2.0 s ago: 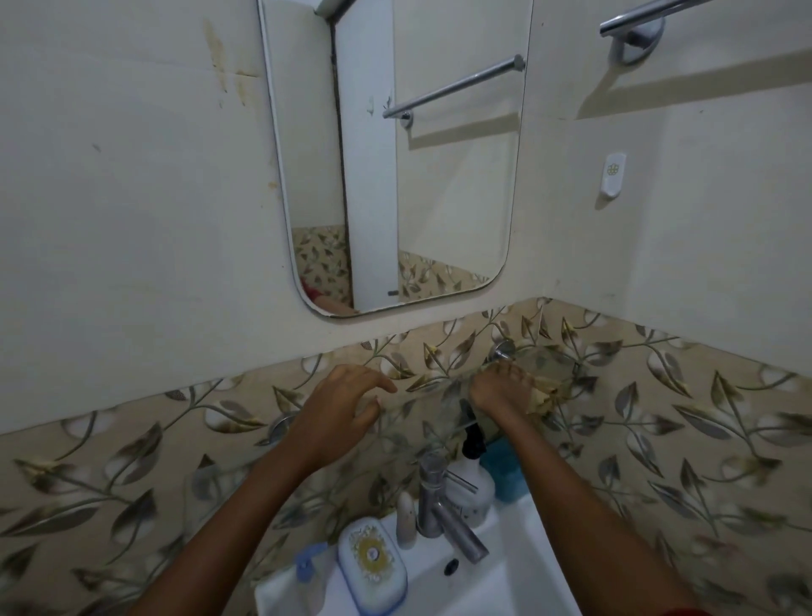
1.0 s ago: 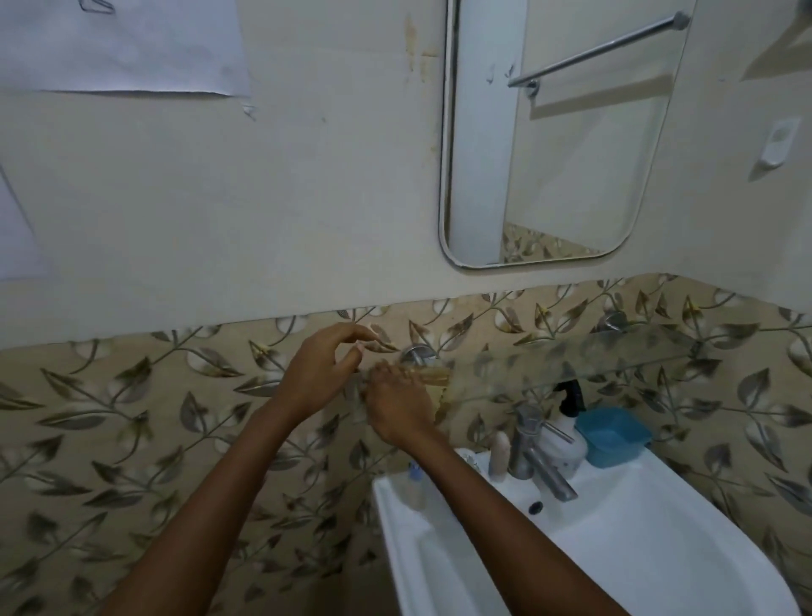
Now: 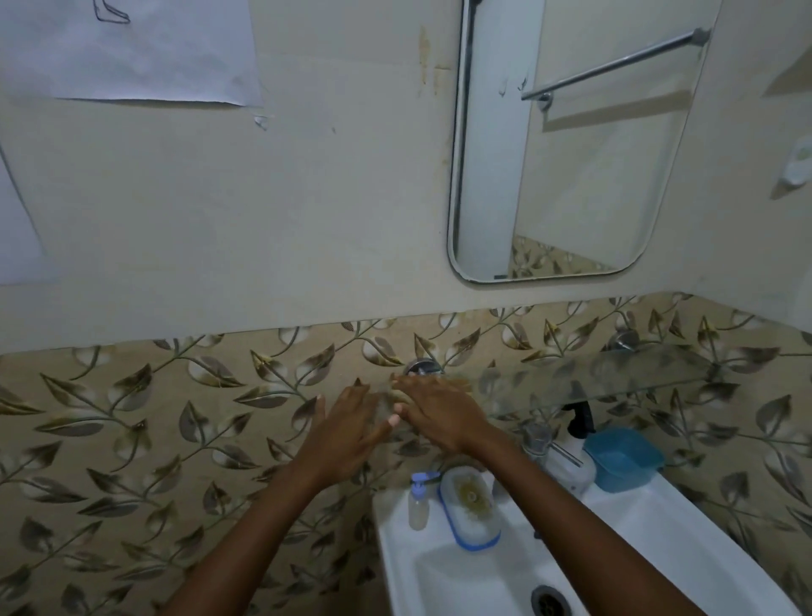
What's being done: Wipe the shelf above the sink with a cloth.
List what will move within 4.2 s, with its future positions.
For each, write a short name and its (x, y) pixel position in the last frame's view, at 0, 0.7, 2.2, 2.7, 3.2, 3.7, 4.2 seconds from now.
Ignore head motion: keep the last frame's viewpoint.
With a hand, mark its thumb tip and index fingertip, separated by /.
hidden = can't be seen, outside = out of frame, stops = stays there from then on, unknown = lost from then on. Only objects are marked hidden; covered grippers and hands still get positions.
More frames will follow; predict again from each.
yellow-brown cloth: (449, 386) hidden (429, 408) (378, 412) (495, 472) (623, 527) (650, 473)
left hand: (402, 413)/(381, 382) (431, 408)/(412, 378) (349, 373)/(361, 361) (357, 381)/(373, 364) (478, 408)/(478, 376) (634, 461)/(652, 473) (638, 449)/(648, 448)
right hand: (396, 401)/(390, 376) (625, 349)/(621, 351) (359, 396)/(375, 375) (328, 443)/(333, 453) (536, 421)/(484, 422) (629, 455)/(603, 459) (658, 462)/(659, 465)

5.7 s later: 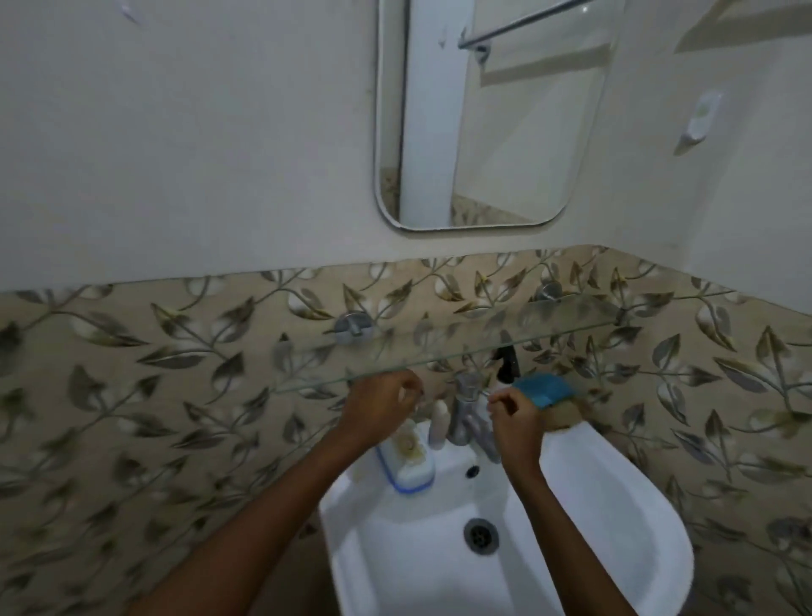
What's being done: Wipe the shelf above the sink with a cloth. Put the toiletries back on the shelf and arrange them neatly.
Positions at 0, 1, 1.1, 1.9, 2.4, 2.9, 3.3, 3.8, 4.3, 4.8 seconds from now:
clear bottle with blue pump: hidden (360, 444) (367, 443) (332, 304) (320, 324) (324, 322) (315, 321) stops
white and blue soap box: (406, 458) (400, 444) (399, 441) (498, 390) (407, 321) (401, 329) (393, 330) (404, 335) stops
left hand: (412, 394)/(422, 387) (362, 452)/(369, 449) (372, 447)/(377, 446) (350, 290)/(331, 269) (336, 314)/(323, 283) (336, 326)/(313, 271) (326, 330)/(303, 270) (415, 360)/(430, 339) (440, 445)/(428, 405) (464, 418)/(452, 408)
right hand: (497, 404)/(488, 405) (387, 465)/(423, 431) (387, 464)/(419, 436) (496, 401)/(534, 379) (403, 329)/(445, 301) (395, 337)/(439, 310) (386, 338)/(431, 310) (492, 352)/(498, 352) (502, 422)/(495, 423) (469, 424)/(470, 416)

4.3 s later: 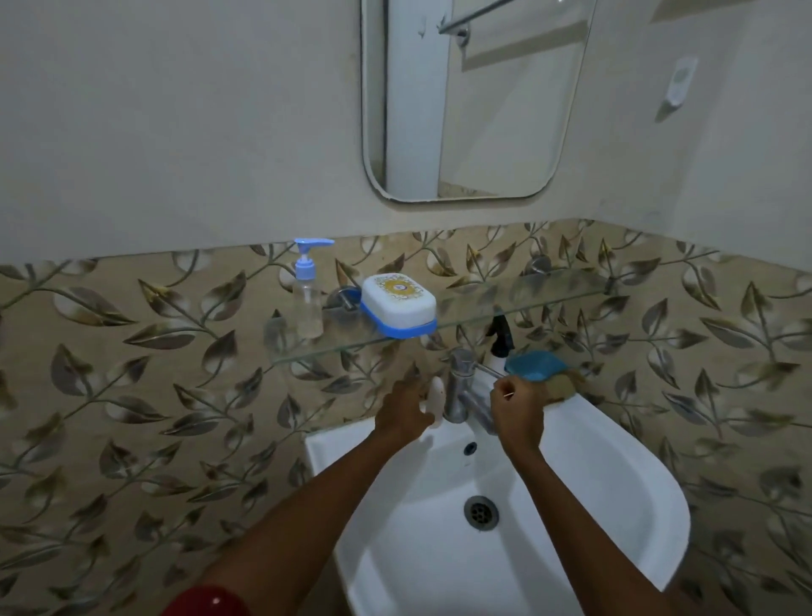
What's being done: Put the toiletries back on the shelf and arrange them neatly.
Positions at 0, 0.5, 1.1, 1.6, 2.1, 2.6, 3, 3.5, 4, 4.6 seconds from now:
small pale pink tube: (435, 400) (445, 393) (519, 282) (462, 258) (460, 267) stops
white spray bottle with black trigger: (495, 358) (495, 358) (495, 358) (495, 358) (495, 358) (495, 358) (487, 351) (524, 367) (633, 251) (575, 213)
left hand: (437, 419)/(424, 382) (461, 392)/(448, 384) (518, 288)/(504, 258) (402, 280)/(416, 270) (414, 285)/(426, 261) (464, 370)/(480, 364) (449, 379)/(460, 381) (461, 370)/(474, 368) (501, 330)/(513, 331) (492, 319)/(506, 317)
right hand: (498, 391)/(491, 393) (465, 397)/(466, 390) (508, 300)/(514, 293) (453, 266)/(464, 258) (475, 270)/(479, 264) (502, 389)/(519, 373) (500, 375)/(494, 374) (525, 379)/(540, 379) (620, 270)/(633, 266) (573, 222)/(584, 225)

